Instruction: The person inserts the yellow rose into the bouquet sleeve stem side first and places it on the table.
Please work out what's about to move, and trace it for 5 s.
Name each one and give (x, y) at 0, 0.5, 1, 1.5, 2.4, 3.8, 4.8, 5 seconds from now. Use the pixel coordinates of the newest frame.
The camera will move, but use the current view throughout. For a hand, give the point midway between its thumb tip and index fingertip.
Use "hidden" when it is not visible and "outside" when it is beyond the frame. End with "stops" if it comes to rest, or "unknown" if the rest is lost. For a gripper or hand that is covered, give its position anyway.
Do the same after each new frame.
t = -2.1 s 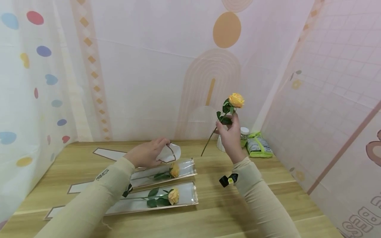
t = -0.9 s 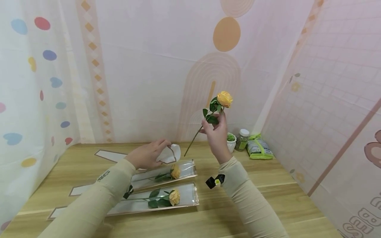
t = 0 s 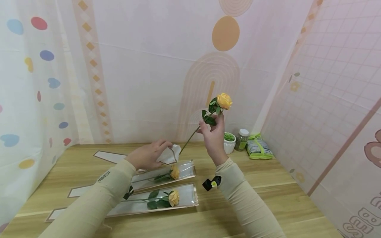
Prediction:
yellow rose with leafy stem: (212, 111) (209, 112) (205, 112) (201, 117) (198, 121) (194, 128) (193, 134) (192, 134)
right hand: (196, 115) (194, 115) (190, 115) (186, 120) (190, 118) (193, 120) (193, 126) (194, 126)

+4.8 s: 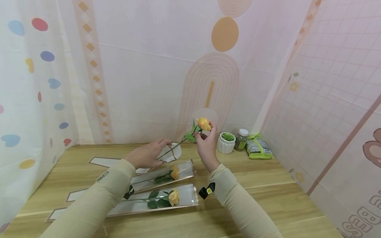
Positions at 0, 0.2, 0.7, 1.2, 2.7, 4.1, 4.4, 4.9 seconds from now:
yellow rose with leafy stem: (192, 134) (192, 134) (192, 136) (190, 136) (183, 140) (177, 143) stops
right hand: (193, 126) (194, 126) (194, 125) (192, 124) (185, 128) (179, 135) (177, 136) (176, 139)

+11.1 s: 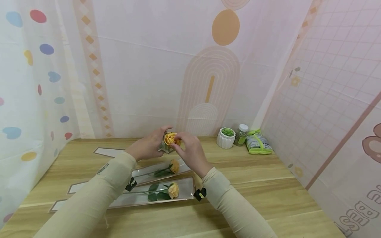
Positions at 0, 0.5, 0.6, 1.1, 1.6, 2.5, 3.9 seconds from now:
left hand: (159, 140) (159, 140) (159, 140) (160, 141) (161, 142) (161, 141) (136, 149)
right hand: (165, 141) (164, 141) (163, 142) (160, 145) (158, 146) (158, 145) (181, 122)

